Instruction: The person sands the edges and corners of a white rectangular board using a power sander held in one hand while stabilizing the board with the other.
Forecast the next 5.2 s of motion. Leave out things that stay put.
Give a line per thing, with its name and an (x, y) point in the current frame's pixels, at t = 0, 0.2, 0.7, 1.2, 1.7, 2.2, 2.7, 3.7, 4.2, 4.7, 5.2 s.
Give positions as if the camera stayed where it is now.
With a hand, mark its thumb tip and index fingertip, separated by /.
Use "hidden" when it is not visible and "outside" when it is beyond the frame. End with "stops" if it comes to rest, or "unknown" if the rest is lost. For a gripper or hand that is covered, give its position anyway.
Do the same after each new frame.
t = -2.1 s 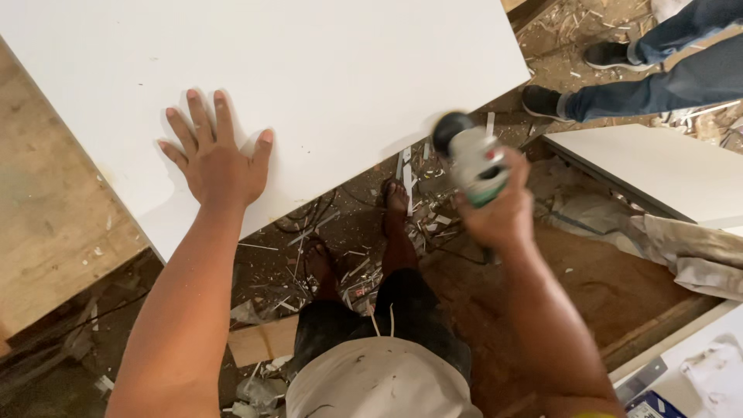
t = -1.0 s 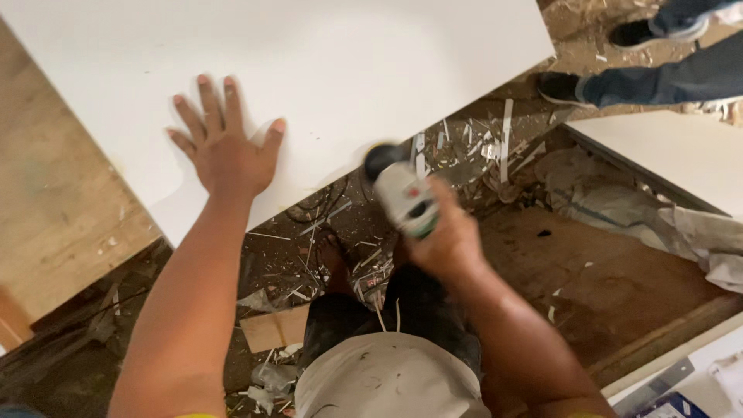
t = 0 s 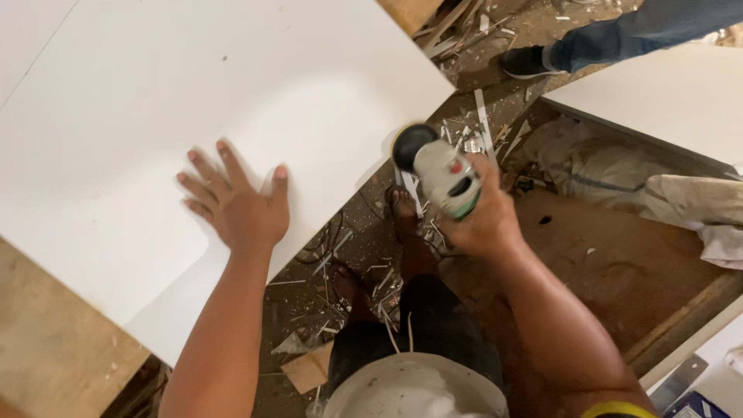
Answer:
green and grey power sander: (447, 180) (482, 150) (471, 154) (509, 123) (437, 187) (515, 127) (389, 231) (504, 175) (471, 166) (467, 160) (468, 157)
left hand: (283, 169)/(219, 147) (282, 171)/(218, 149) (279, 174)/(217, 148) (280, 171)/(216, 148) (282, 171)/(218, 148) (281, 170)/(217, 148) (281, 168)/(219, 145) (368, 81)/(303, 30) (370, 55)/(305, 5) (362, 57)/(302, 5) (362, 55)/(302, 1)
right hand: (440, 215)/(463, 160) (463, 184)/(506, 129) (460, 195)/(493, 138) (485, 160)/(533, 106) (445, 223)/(460, 165) (489, 161)/(543, 107) (406, 259)/(411, 204) (481, 192)/(518, 144) (462, 197)/(484, 146) (455, 189)/(474, 142) (457, 185)/(474, 138)

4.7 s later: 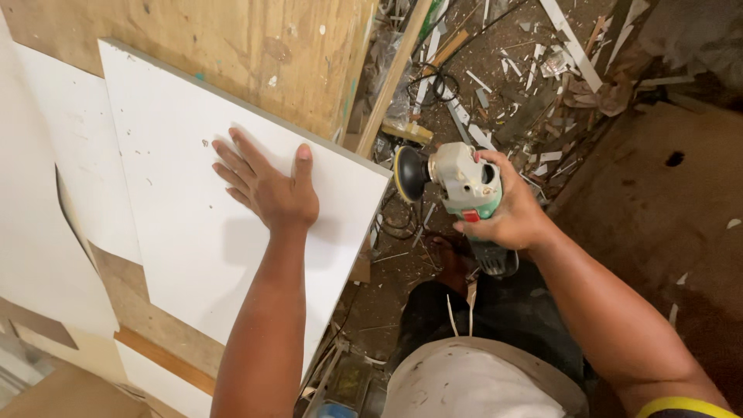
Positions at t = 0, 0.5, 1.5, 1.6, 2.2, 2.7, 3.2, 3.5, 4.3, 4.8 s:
green and grey power sander: (468, 192) (464, 192) (463, 187) (460, 186) (467, 183) (460, 212) (415, 269) (456, 210) (476, 201) (445, 238)
left hand: (306, 148)/(234, 135) (303, 149)/(231, 133) (301, 150)/(230, 133) (302, 151)/(230, 133) (308, 148)/(235, 134) (311, 146)/(238, 133) (300, 184)/(250, 163) (304, 187)/(246, 166) (314, 188)/(251, 167) (308, 184)/(247, 166)
right hand: (457, 233)/(474, 162) (454, 234)/(470, 162) (454, 225)/(465, 157) (454, 225)/(464, 156) (461, 225)/(475, 152) (455, 246)/(486, 187) (433, 296)/(432, 244) (454, 247)/(480, 187) (466, 236)/(499, 180) (450, 271)/(469, 208)

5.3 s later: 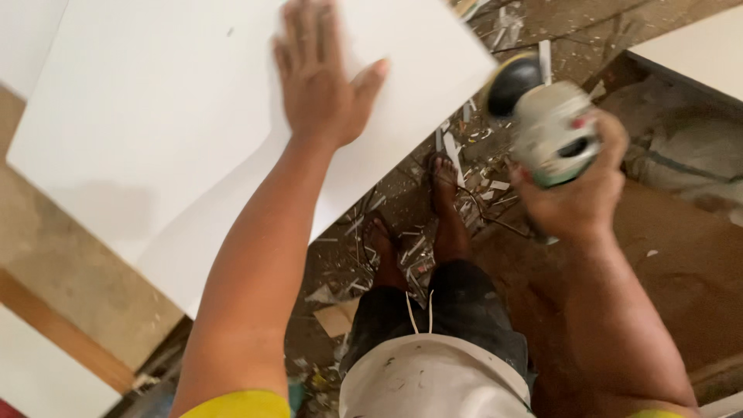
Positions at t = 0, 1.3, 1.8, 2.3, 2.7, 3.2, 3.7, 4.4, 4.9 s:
green and grey power sander: (551, 137) (467, 197) (395, 238) (276, 327) (415, 232) (595, 192) (686, 141) (674, 210) (541, 267)
white rectangular board: (238, 93) (238, 93) (238, 93) (238, 93) (238, 93) (238, 93) (172, 146) (223, 49) (220, 59)
left hand: (380, 60)/(322, 1) (202, 253)/(164, 222) (204, 245)/(163, 218) (186, 252)/(173, 216) (233, 265)/(188, 239) (316, 254)/(323, 230) (202, 250)/(216, 226) (119, 160)/(127, 149) (148, 133)/(103, 128)
right hand: (538, 156)/(580, 138) (448, 228)/(484, 177) (386, 260)/(412, 223) (304, 346)/(282, 307) (385, 259)/(433, 214) (551, 198)/(647, 173) (635, 155)/outside (621, 217)/(733, 211) (502, 275)/(588, 261)

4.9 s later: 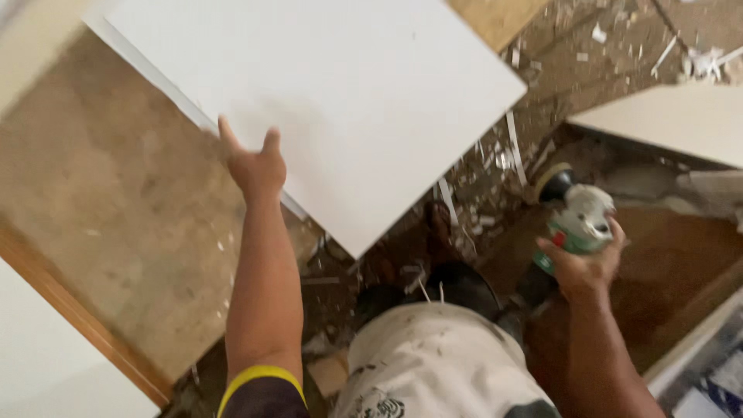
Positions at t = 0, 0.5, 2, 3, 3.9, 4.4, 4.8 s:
green and grey power sander: (577, 228) (427, 277) (584, 120) (364, 309) (430, 246) (549, 138) (566, 125)
white rectangular board: (331, 81) (316, 77) stops
left hand: (267, 129)/(221, 126) (296, 144)/(243, 147) (291, 161)/(240, 167) (308, 152)/(254, 153) (310, 158)/(256, 153) stops
right hand: (548, 239)/(609, 218) (431, 284)/(446, 259) (557, 143)/(608, 103) (386, 337)/(381, 291) (437, 273)/(452, 230) (530, 168)/(574, 125) (541, 150)/(590, 113)

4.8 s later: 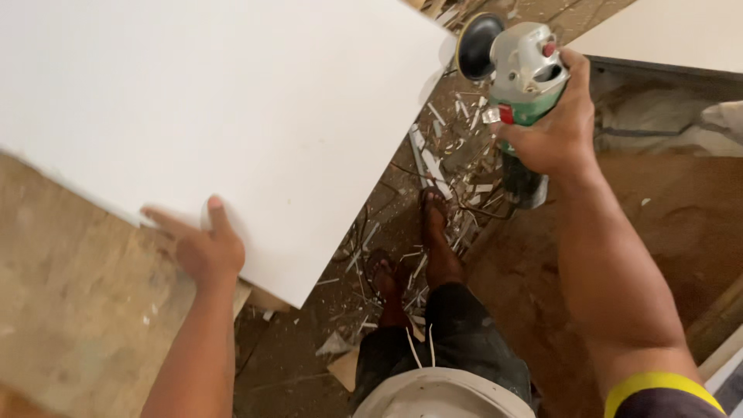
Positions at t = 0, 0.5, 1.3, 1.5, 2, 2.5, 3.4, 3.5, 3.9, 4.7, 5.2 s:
green and grey power sander: (526, 84) (422, 224) (340, 341) (347, 326) (419, 218) (536, 75) (505, 113) (502, 107) (489, 111) (486, 103) (485, 106)
left hand: (213, 199)/(142, 212) (213, 197)/(143, 208) (216, 187)/(148, 197) (212, 193)/(145, 199) (219, 205)/(146, 209) (212, 214)/(146, 214) (358, 47)/(280, 15) (361, 42)/(281, 11) (356, 44)/(280, 9) (353, 49)/(277, 12) (354, 51)/(280, 16)
right hand: (499, 124)/(557, 60) (416, 249)/(437, 206) (352, 377)/(352, 314) (364, 358)/(359, 302) (422, 256)/(441, 197) (505, 120)/(566, 50) (494, 151)/(511, 85) (495, 145)/(508, 78) (491, 152)/(494, 88) (490, 140)/(487, 81) (491, 145)/(491, 83)

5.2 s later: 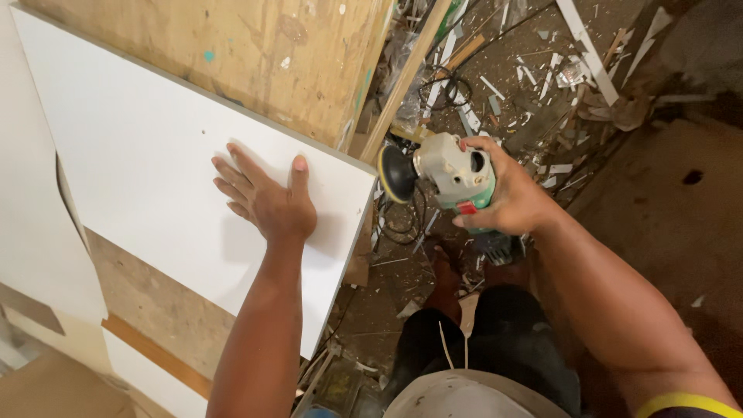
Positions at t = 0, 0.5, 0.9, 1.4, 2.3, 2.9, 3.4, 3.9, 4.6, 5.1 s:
green and grey power sander: (457, 180) (554, 259) (582, 266) (584, 254) (589, 231) (556, 355) (397, 388) (351, 383) (347, 354) (371, 299)
white rectangular board: (197, 186) (197, 186) (197, 186) (305, 198) outside (171, 323) (244, 334) (233, 348) stops
left hand: (303, 160)/(234, 150) (326, 206)/(267, 189) (294, 343)/(271, 330) (331, 303)/(351, 272) outside (217, 361)/(221, 340) (228, 306)/(208, 301) (231, 288)/(210, 290) (229, 294)/(197, 304) (226, 297)/(195, 306)
right hand: (462, 227)/(467, 148) (529, 278)/(555, 209) (557, 278)/(581, 227) (559, 262)/(584, 217) (562, 249)/(605, 191) (528, 357)/(565, 324) (396, 398)/(401, 378) (374, 406)/(349, 370) (336, 366)/(357, 336) (380, 296)/(358, 304)

